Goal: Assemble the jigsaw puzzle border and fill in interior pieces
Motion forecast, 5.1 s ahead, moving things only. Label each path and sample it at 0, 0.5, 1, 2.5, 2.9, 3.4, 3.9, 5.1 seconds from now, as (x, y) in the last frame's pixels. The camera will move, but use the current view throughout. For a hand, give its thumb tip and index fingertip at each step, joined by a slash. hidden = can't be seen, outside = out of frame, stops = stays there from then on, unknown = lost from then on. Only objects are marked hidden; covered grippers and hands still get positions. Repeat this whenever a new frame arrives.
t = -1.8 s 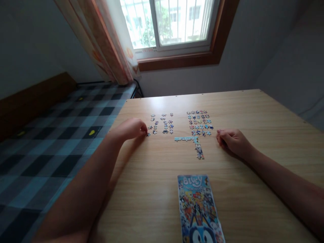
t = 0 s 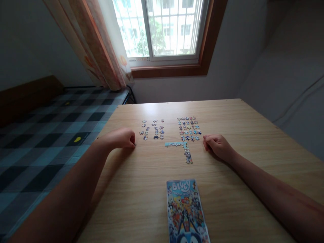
left hand: (133, 146)/(133, 145) (132, 149)/(134, 148) (138, 151)/(137, 147) (183, 164)/(188, 163) (183, 164)/(190, 164) (183, 164)/(190, 164) (183, 164)/(188, 164) (185, 166)/(190, 168)
right hand: (203, 135)/(208, 151) (203, 136)/(208, 151) (202, 136)/(207, 151) (195, 166)/(193, 169) (194, 166)/(192, 169) (194, 166)/(192, 168) (197, 162)/(194, 164) (198, 162)/(195, 164)

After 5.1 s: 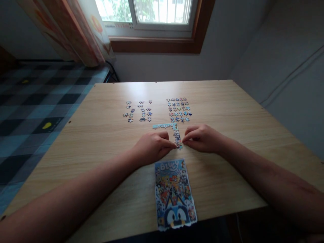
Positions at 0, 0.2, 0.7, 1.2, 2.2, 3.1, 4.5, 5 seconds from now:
small jigsaw edge piece: (149, 119) (149, 119) (149, 119) (149, 119) (149, 119) (149, 119) (150, 121) (152, 112)
left hand: (172, 148)/(177, 149) (170, 147)/(175, 149) (164, 144)/(164, 148) (148, 128)/(149, 135) (104, 102)/(112, 105) (144, 114)/(144, 116) (145, 122)/(149, 123) (148, 115)/(150, 116)
right hand: (185, 143)/(183, 145) (186, 142)/(184, 144) (186, 134)/(185, 136) (185, 130)/(183, 134) (184, 128)/(182, 132) (184, 126)/(183, 130) stops

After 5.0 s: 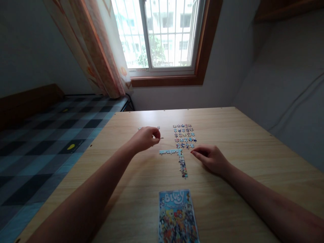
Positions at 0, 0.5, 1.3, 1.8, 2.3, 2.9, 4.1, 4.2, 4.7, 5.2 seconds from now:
small jigsaw edge piece: (161, 138) (183, 167) (183, 171) (182, 169) (184, 172) (184, 175) (185, 177) stops
left hand: (157, 140)/(159, 141) (181, 168)/(182, 168) (179, 170)/(182, 172) (180, 169)/(180, 169) (184, 172)/(182, 167) (181, 176)/(182, 178) (177, 177)/(187, 175) (177, 177)/(187, 176) (175, 178)/(186, 179) (173, 177)/(184, 177)
right hand: (193, 153)/(191, 155) (193, 165)/(191, 165) (194, 153)/(193, 155) (195, 162)/(192, 158) (190, 177)/(187, 177) (190, 180)/(188, 180) stops

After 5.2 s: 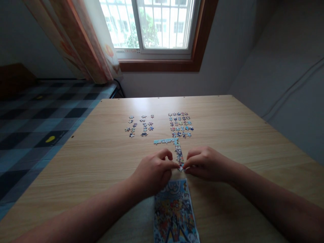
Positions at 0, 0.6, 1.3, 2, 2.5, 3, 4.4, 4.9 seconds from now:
Bluey puzzle package: (175, 215) (175, 215) (177, 220) (177, 222) stops
left hand: (168, 168)/(180, 168) (158, 151)/(167, 148) (176, 182)/(161, 181) (171, 160)/(158, 172) (167, 155)/(156, 167) (163, 149)/(156, 161) stops
right hand: (186, 171)/(185, 172) (189, 166)/(186, 166) (190, 162)/(188, 161) (191, 152)/(190, 154) (194, 147)/(203, 157) (199, 142)/(206, 160) (198, 142)/(206, 160) (197, 143)/(205, 160)

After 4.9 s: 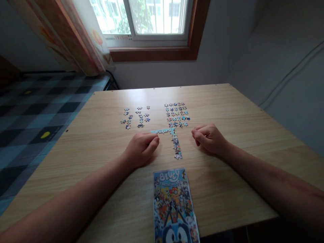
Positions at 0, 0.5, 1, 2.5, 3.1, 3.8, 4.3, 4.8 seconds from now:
left hand: (158, 139)/(151, 150) (165, 148)/(167, 152) (166, 156)/(178, 155) (172, 157)/(174, 158) (171, 154)/(173, 156) (163, 147)/(151, 157) stops
right hand: (193, 132)/(201, 147) (191, 133)/(198, 149) (187, 157)/(183, 158) (185, 147)/(181, 148) (185, 146)/(181, 147) (188, 142)/(183, 143) (186, 144)/(182, 146) (186, 144)/(182, 146)

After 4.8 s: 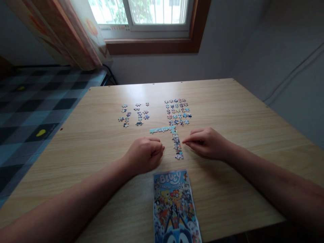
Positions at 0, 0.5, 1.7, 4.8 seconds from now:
left hand: (164, 148)/(150, 160) (165, 149)/(151, 160) (158, 149)/(151, 158) (154, 154)/(158, 161)

